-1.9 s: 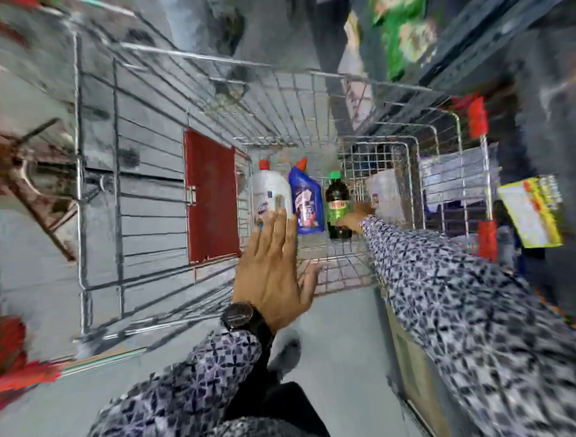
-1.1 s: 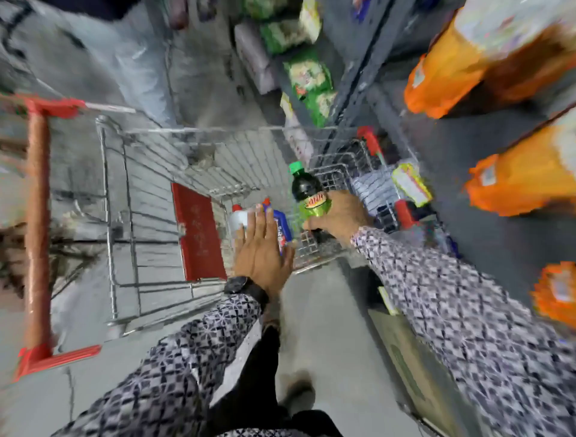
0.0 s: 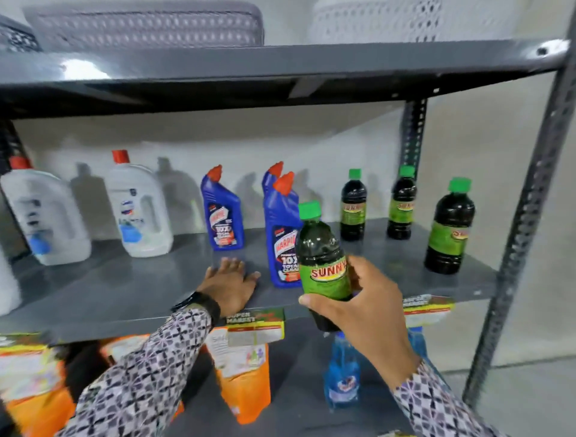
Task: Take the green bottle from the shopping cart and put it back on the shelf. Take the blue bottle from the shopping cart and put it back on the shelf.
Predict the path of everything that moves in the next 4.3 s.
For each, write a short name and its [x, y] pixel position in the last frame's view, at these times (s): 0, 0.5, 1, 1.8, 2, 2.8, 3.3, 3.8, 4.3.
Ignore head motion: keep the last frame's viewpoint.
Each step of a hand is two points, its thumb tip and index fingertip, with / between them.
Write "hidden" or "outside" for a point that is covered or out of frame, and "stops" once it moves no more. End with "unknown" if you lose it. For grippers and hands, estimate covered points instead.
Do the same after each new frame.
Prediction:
dark Sunny bottle with green cap and label: [324, 268] [362, 226] stops
blue Harpic bottle with red cap: outside outside outside outside outside outside outside [278, 316] [209, 236]
left hand: [252, 280]/[245, 266] [255, 278]/[246, 261] [233, 281]/[218, 250] outside outside outside outside [261, 363]/[258, 322] [199, 262]/[199, 243]
right hand: [303, 297]/[330, 265] [341, 247]/[368, 233] [337, 265]/[359, 226] outside outside outside outside [298, 361]/[309, 310] [218, 262]/[232, 240]

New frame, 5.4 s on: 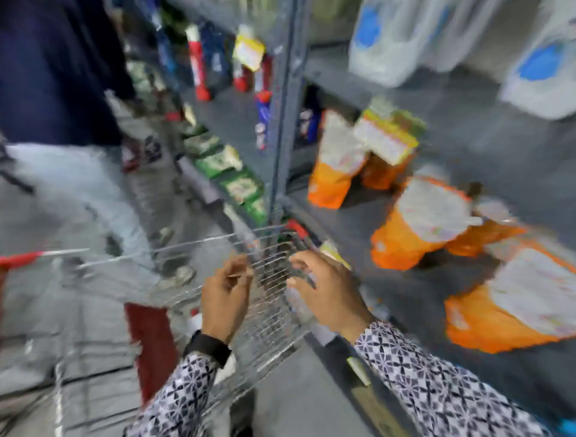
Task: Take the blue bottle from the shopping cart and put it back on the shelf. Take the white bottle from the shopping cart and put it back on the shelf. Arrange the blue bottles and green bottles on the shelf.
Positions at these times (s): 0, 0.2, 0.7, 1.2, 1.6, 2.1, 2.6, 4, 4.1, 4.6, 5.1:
white Domex bottle with red cap: [200, 342] [200, 342] [199, 345] [199, 337] [227, 291] outside outside [540, 45] [541, 46] [545, 32] [545, 32]
left hand: [248, 274]/[249, 261] [191, 316]/[193, 306] [193, 354]/[195, 358] [187, 348]/[192, 342] [215, 302]/[216, 287] [526, 282]/[542, 215] outside [452, 114]/[480, 63] [449, 115]/[478, 65] [453, 67]/[475, 8] outside
right hand: [287, 278]/[288, 260] [235, 302]/[234, 298] [218, 340]/[221, 344] [213, 340]/[214, 336] [244, 297]/[249, 301] outside outside [492, 134]/[527, 107] [492, 135]/[527, 108] outside outside

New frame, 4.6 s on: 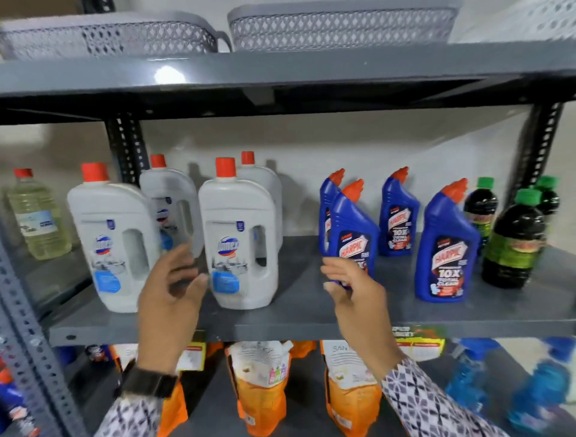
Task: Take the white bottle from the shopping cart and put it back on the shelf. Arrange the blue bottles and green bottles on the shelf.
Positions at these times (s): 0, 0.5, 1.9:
blue Harpic bottle with red cap: [352, 238] [354, 243] [369, 249]
left hand: [204, 278]/[191, 246] [347, 280]/[342, 253] [524, 268]/[477, 244]
right hand: [331, 283]/[325, 259] [366, 285]/[369, 256] [526, 281]/[526, 239]

